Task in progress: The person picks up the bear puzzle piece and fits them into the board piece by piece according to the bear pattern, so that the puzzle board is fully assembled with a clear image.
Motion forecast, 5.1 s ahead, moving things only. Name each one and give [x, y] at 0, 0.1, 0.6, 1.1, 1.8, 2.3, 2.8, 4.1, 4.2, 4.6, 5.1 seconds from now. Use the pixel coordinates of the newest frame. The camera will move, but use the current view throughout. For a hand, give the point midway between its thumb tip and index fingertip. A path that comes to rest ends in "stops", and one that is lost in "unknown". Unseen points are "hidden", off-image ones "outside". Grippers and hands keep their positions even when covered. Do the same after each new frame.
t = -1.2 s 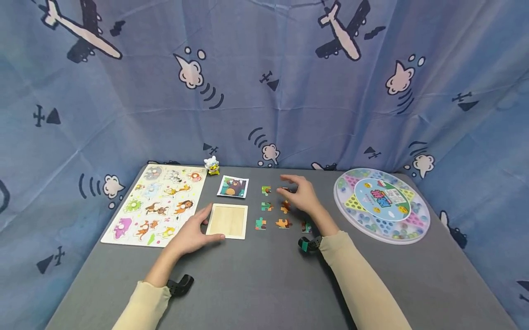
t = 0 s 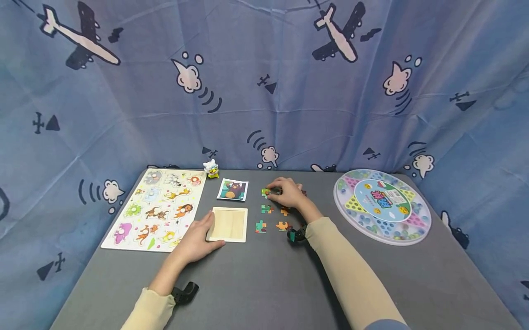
lime green corner puzzle piece: [265, 192] [265, 193] [266, 193] [266, 192] [261, 188] [242, 196] [228, 204] [218, 216] stops
right hand: [276, 192] [276, 192] [275, 191] [276, 190] [272, 188] [253, 197] [239, 204] [229, 214] stops

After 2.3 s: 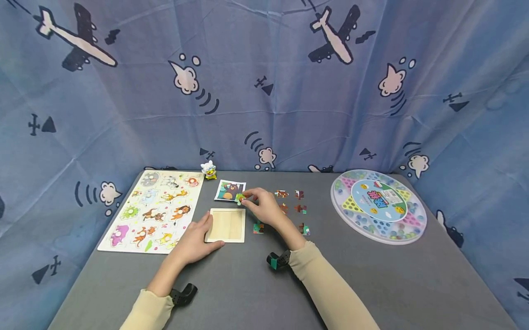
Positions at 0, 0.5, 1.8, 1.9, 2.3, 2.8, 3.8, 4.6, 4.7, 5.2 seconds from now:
lime green corner puzzle piece: [240, 197] [225, 205] [215, 217] stops
right hand: [251, 198] [236, 205] [227, 215] [227, 215] [227, 214] [228, 214] [270, 194] [295, 193] stops

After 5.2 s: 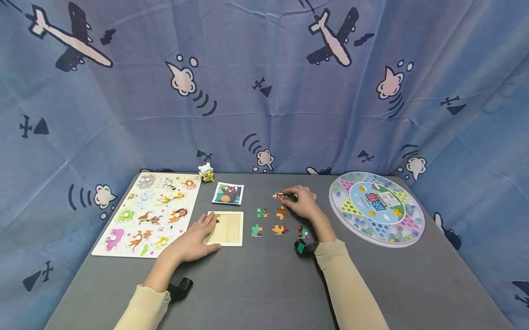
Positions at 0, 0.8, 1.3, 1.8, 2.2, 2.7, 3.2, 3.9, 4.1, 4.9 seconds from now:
brown and white bear face puzzle piece: [279, 196] [279, 195] [278, 192] [266, 192] [252, 197] [234, 203] [224, 217] stops
right hand: [291, 196] [291, 195] [289, 192] [276, 194] [263, 197] [246, 204] [237, 216] stops

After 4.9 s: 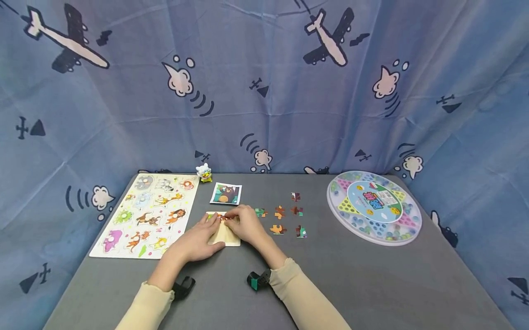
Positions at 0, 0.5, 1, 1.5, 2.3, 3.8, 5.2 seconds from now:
right hand: [234, 218] [234, 217] [233, 217] [234, 216] [287, 189] [307, 196] [301, 192]

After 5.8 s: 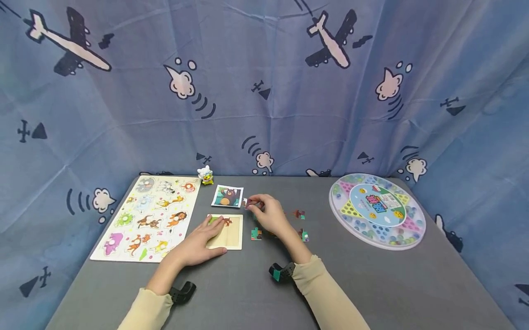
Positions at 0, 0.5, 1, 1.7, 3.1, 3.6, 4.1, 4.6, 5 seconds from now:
dark maroon corner puzzle piece: [248, 203] [235, 216] [236, 221] stops
right hand: [258, 202] [245, 215] [244, 220] stops

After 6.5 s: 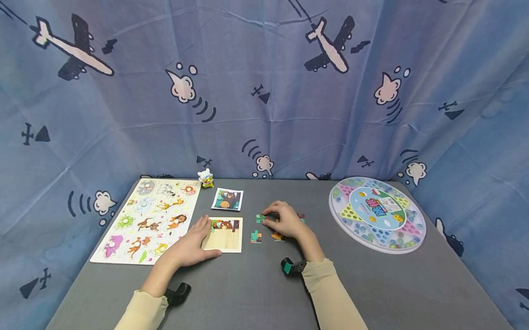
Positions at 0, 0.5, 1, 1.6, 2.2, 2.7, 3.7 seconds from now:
green and teal edge puzzle piece: [260, 218] [259, 217] [254, 213] [229, 222] [214, 232] stops
right hand: [271, 218] [270, 217] [265, 213] [240, 220] [224, 233] stops

